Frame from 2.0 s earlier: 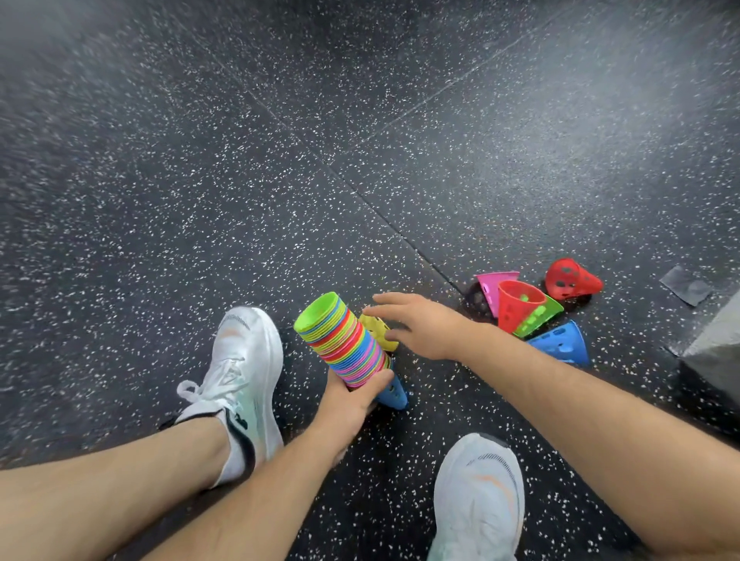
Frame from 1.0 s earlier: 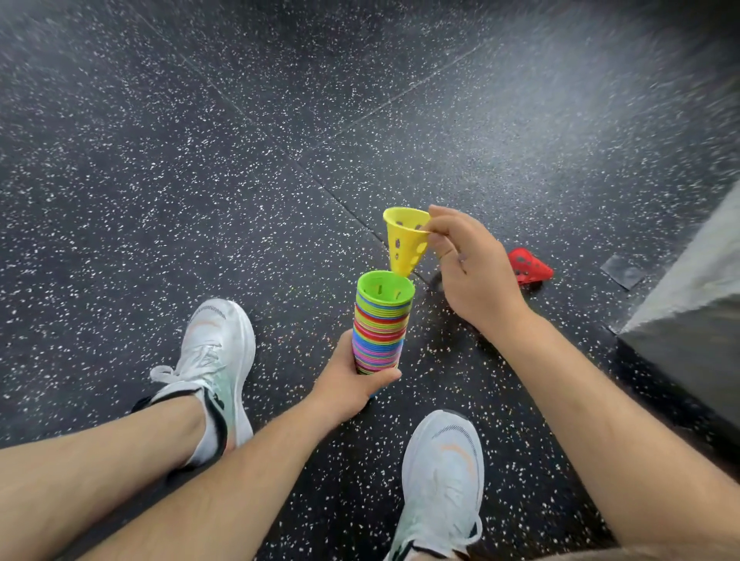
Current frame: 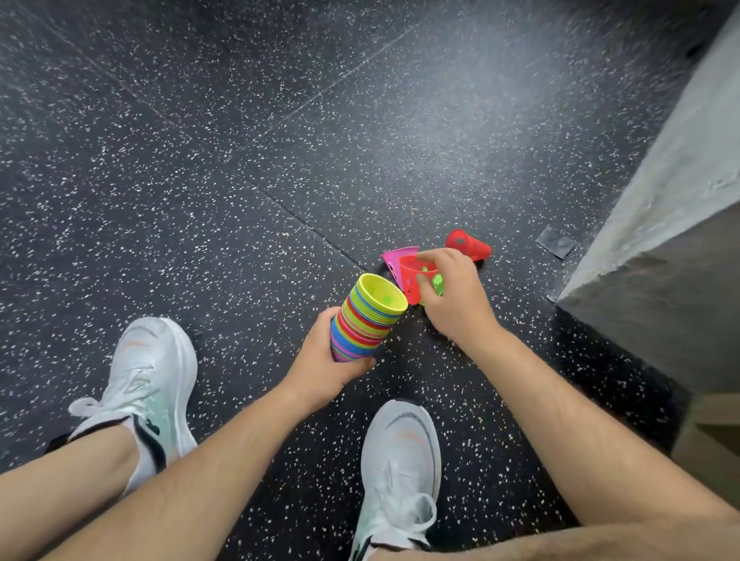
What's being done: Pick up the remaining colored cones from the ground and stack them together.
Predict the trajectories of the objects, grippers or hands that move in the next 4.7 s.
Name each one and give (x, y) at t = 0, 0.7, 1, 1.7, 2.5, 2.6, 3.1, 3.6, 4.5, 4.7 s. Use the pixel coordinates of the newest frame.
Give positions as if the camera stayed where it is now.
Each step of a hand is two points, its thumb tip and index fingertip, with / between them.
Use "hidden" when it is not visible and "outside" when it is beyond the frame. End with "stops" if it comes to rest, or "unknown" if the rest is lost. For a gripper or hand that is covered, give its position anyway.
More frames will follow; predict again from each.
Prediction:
stack of colored cones with light blue tip: (362, 326) (358, 324) (354, 322) (372, 332) (358, 322) (357, 321) (329, 318) (327, 316) (337, 317) (338, 316)
yellow cone: (382, 294) (375, 289) (361, 289) hidden hidden hidden hidden hidden hidden hidden
red cone: (415, 278) (408, 252) (382, 275) (398, 301) (367, 285) (364, 285) hidden hidden hidden hidden
blue cone: (445, 306) (445, 306) (445, 306) (455, 308) (393, 272) (379, 276) (334, 270) (331, 268) hidden hidden
pink cone: (397, 261) (397, 261) (397, 261) (397, 261) (397, 261) (397, 261) (397, 261) (368, 262) (348, 270) (349, 269)
green cone: (437, 282) (437, 282) (437, 282) (437, 282) (437, 282) (437, 282) (437, 282) (437, 282) (437, 282) (381, 285)
left hand: (372, 364)/(353, 317) (369, 361)/(349, 313) (367, 357)/(346, 311) (380, 369)/(364, 319) (370, 361)/(350, 313) (367, 360)/(349, 313) (348, 349)/(321, 313) (350, 345)/(319, 307) (355, 349)/(327, 308) (356, 349)/(328, 309)
right hand: (421, 279)/(418, 262) (434, 255)/(421, 251) (405, 287)/(392, 270) (470, 299)/(479, 298) (416, 273)/(408, 269) (399, 283)/(392, 281) (378, 297)/(355, 275) (387, 264)/(381, 263) (390, 293)/(373, 273) (396, 302)/(381, 282)

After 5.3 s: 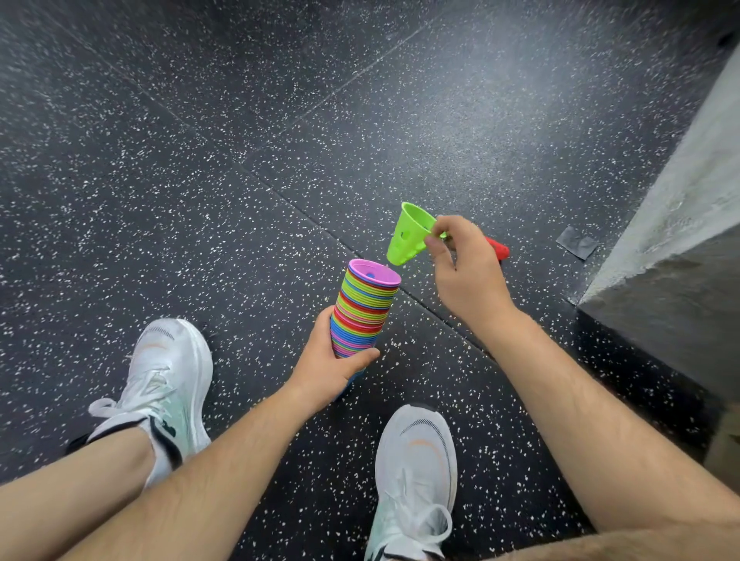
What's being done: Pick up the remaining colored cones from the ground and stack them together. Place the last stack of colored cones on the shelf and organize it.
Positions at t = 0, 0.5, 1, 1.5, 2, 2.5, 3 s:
stack of colored cones with light blue tip: (360, 319) (363, 318) (373, 319) (371, 320) (367, 322) (355, 328) outside
green cone: (410, 232) (374, 273) (403, 273) (403, 274) hidden hidden hidden
red cone: (496, 249) (496, 249) (477, 247) (459, 246) (376, 272) (373, 271) outside
left hand: (375, 355)/(350, 314) (379, 353)/(354, 310) (383, 357)/(365, 314) (383, 357)/(362, 310) (380, 359)/(358, 315) (351, 397)/(337, 367) (316, 32)/outside
right hand: (432, 240)/(432, 238) (401, 282)/(393, 264) (468, 269)/(477, 250) (436, 254)/(470, 232) (378, 274)/(379, 264) (363, 280)/(370, 259) outside

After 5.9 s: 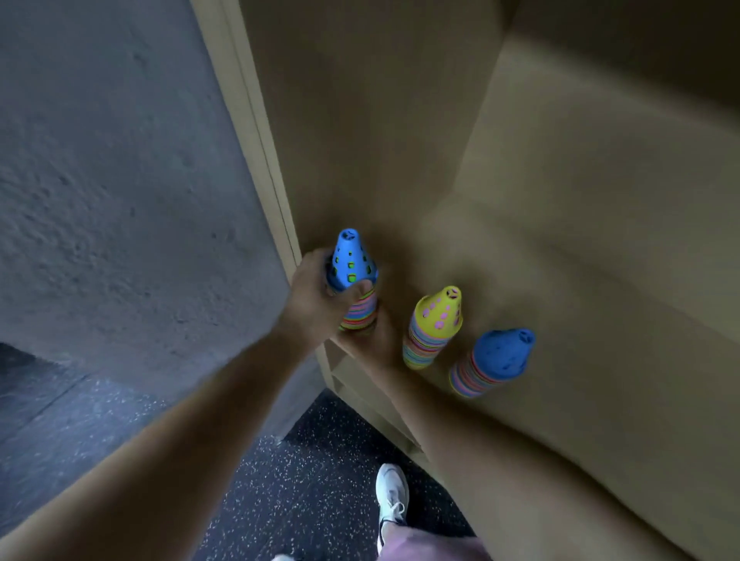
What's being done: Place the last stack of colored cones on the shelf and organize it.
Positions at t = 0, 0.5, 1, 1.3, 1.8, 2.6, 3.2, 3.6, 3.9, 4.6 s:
stack of colored cones with light blue tip: (354, 283) (365, 295) (366, 285) stops
stack of colored cones with yellow tip: (432, 329) (432, 329) (432, 329) (432, 329) (427, 331) (411, 281) (380, 158) (374, 216) stops
left hand: (373, 281)/(346, 259) (373, 301)/(357, 279) (358, 300)/(343, 271) (429, 344)/(416, 316) (439, 327)/(433, 305) (432, 263)/(403, 228) (404, 131)/(370, 110) (389, 203)/(358, 189) (390, 207)/(358, 173) (463, 324)/(452, 303)

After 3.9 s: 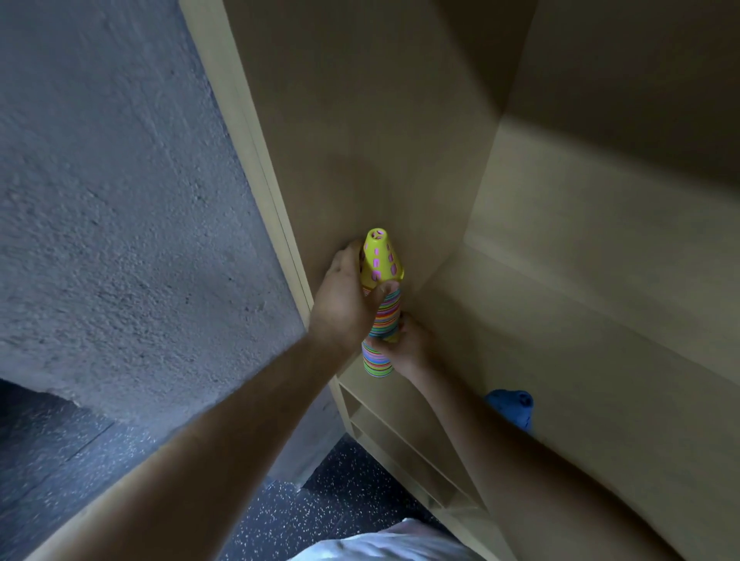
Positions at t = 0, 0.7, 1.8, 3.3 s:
stack of colored cones with blue tip: (510, 411) (510, 411) (481, 413) (387, 190)
left hand: (396, 283)/(368, 254) (463, 389)/(453, 368) (481, 409)/(477, 382) (397, 178)/(361, 123)
right hand: (365, 343)/(383, 330) (445, 429)/(454, 426) (465, 449)/(483, 424) (361, 274)/(378, 253)

